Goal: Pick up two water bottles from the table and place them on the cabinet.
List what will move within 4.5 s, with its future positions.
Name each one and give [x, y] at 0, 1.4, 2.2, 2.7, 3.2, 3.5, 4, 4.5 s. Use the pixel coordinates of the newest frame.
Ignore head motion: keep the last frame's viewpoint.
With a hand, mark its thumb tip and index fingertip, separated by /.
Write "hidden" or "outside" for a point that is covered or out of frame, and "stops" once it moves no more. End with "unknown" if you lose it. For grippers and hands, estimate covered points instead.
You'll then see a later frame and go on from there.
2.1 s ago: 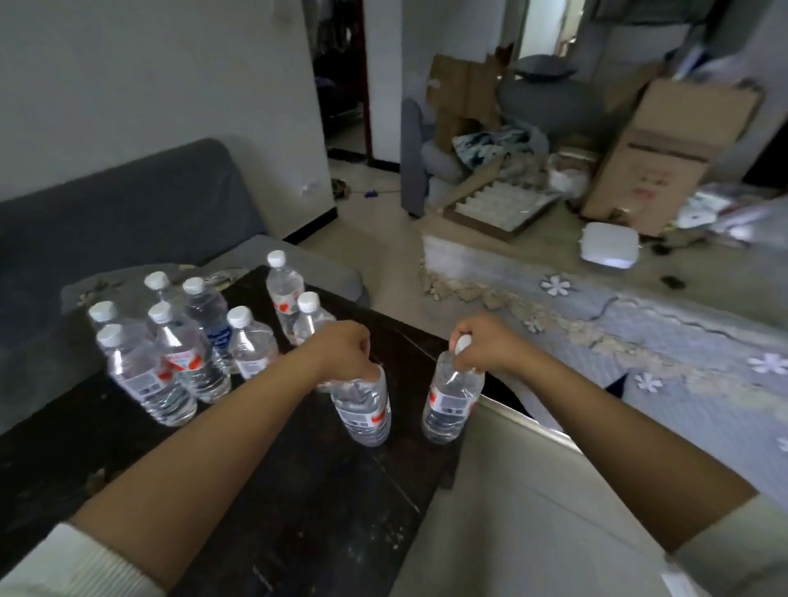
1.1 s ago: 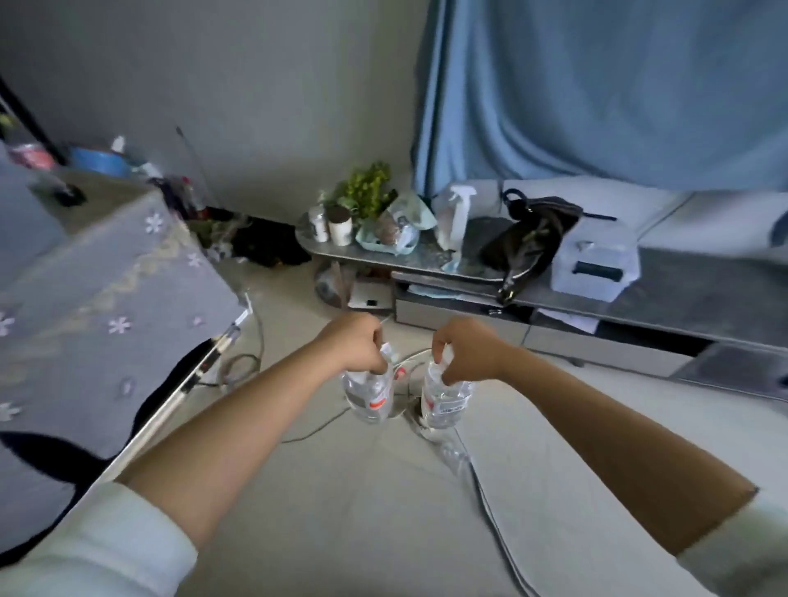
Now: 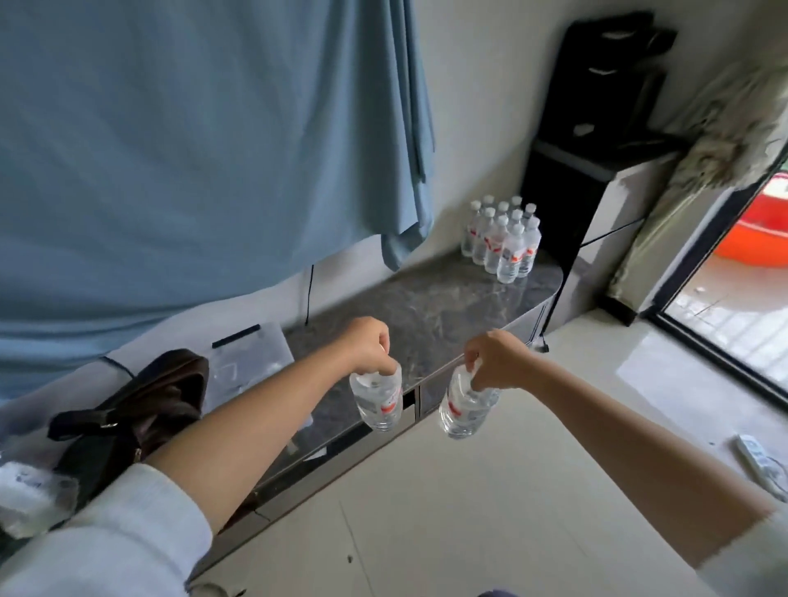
clear water bottle with red label: [377, 396] [518, 236] [531, 252] [529, 259] [526, 262] [528, 263] [528, 263] hidden
clear water bottle with red label: [465, 404] [567, 210] [543, 222] [541, 226] [542, 224] hidden hidden hidden
left hand: [386, 365]/[385, 357] [525, 213]/[525, 203] [537, 236]/[537, 230] [537, 239]/[527, 242] [534, 242]/[521, 244] [527, 230]/[516, 236] [537, 294]/[520, 305] outside
right hand: [473, 378]/[461, 374] [575, 202]/[569, 202] [546, 220]/[538, 220] [545, 223]/[536, 223] [545, 221]/[534, 220] [536, 208]/[525, 210] [511, 245]/[490, 251] [549, 433]/[518, 450]

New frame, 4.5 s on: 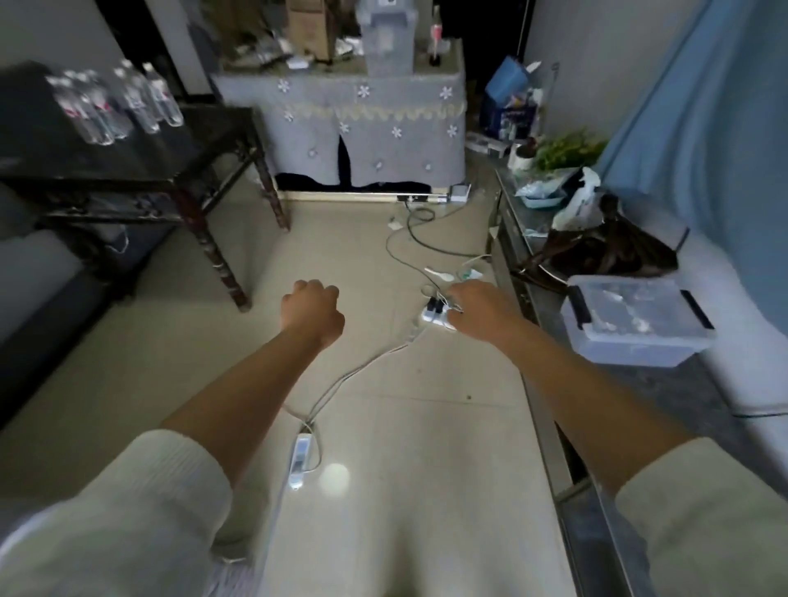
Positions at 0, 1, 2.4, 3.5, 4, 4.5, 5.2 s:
clear water bottle with red label: hidden [135, 100] [135, 100] [137, 99] [148, 86] [229, 92] [375, 138]
clear water bottle with red label: hidden [162, 96] [162, 96] [163, 92] [183, 95] [268, 106] [391, 173]
left hand: [329, 308]/[328, 293] [202, 137]/[196, 136] [127, 65]/[120, 67] [131, 81]/[126, 81] [145, 67]/[139, 68] [232, 78]/[231, 73] [375, 120]/[378, 114]
right hand: [444, 310]/[446, 296] [272, 129]/[267, 125] [167, 62]/[165, 62] [155, 75]/[151, 67] [173, 76]/[170, 77] [253, 81]/[256, 80] [382, 138]/[392, 139]

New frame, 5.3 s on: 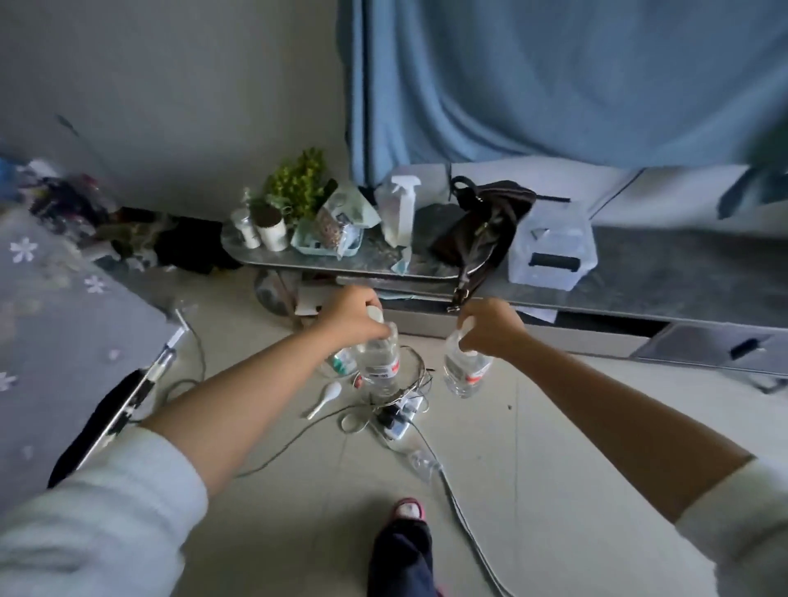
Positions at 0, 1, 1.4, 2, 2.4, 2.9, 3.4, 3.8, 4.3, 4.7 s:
clear water bottle with red label: [378, 357] [760, 240] outside outside outside outside outside outside outside outside
clear water bottle with red label: [467, 362] outside outside outside outside outside outside outside stops
left hand: [388, 332]/[383, 320] [759, 244]/[769, 231] outside outside outside outside outside outside outside outside
right hand: [459, 340]/[454, 324] outside outside outside outside outside outside outside outside outside

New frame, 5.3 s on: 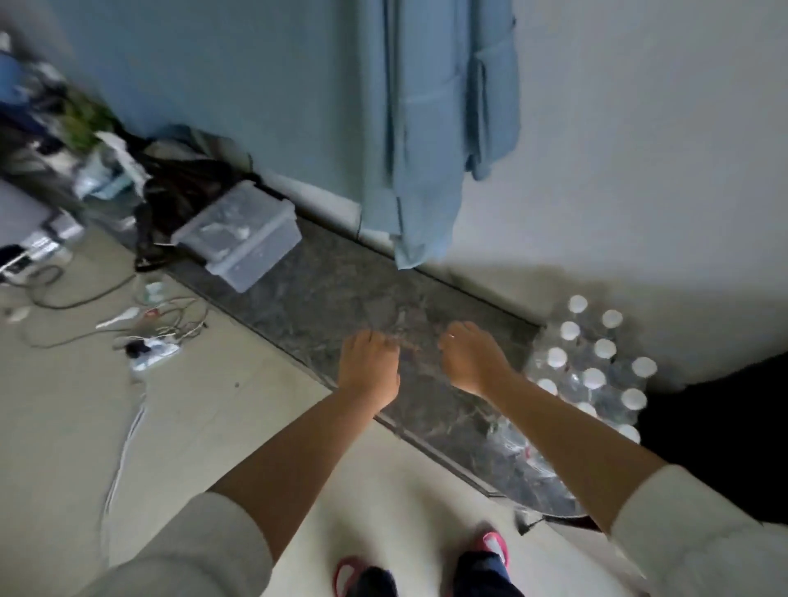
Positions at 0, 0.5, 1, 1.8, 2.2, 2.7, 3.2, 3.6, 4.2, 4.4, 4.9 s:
left hand: [394, 360]/[389, 340] outside outside outside outside outside outside outside outside outside outside
right hand: [452, 375]/[452, 363] [46, 343]/[61, 339] outside outside outside outside outside outside outside outside outside

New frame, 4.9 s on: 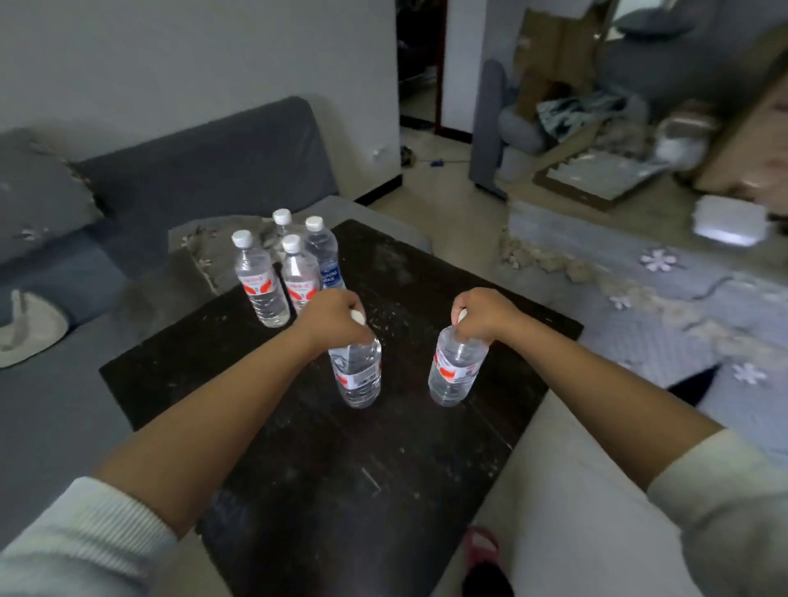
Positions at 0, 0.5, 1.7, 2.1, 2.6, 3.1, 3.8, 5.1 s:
clear water bottle with red label: [356, 366] outside hidden hidden hidden hidden hidden hidden
clear water bottle with red label: [456, 363] outside hidden hidden hidden hidden hidden hidden
left hand: [372, 334]/[363, 322] outside/[761, 586] unknown
right hand: [461, 334]/[452, 330] outside unknown

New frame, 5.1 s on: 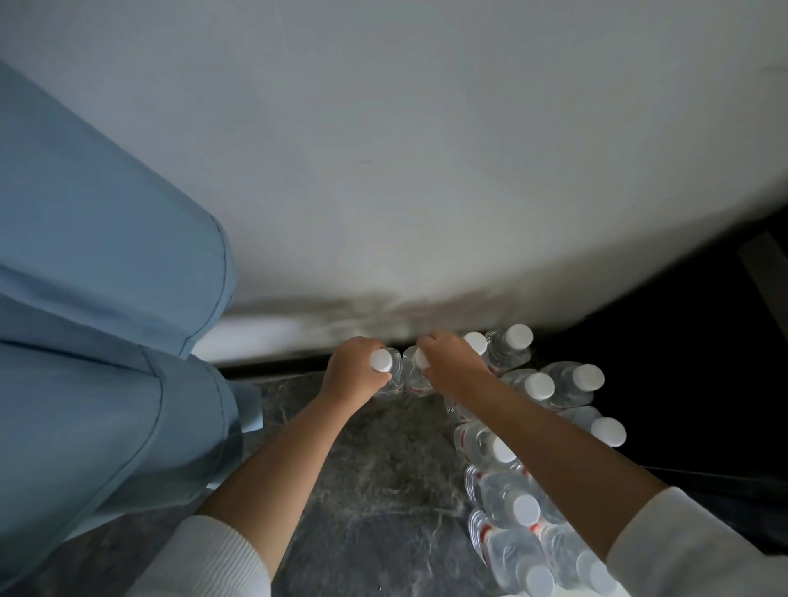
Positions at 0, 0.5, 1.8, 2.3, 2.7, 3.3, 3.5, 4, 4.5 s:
clear water bottle with red label: [388, 369] [387, 366] [338, 528] hidden hidden hidden hidden hidden hidden
clear water bottle with red label: [417, 369] [415, 364] [400, 528] hidden hidden hidden hidden hidden hidden
left hand: [388, 370]/[380, 345] [388, 367]/[380, 344] outside unknown
right hand: [430, 361]/[424, 344] [429, 358]/[423, 340] outside unknown

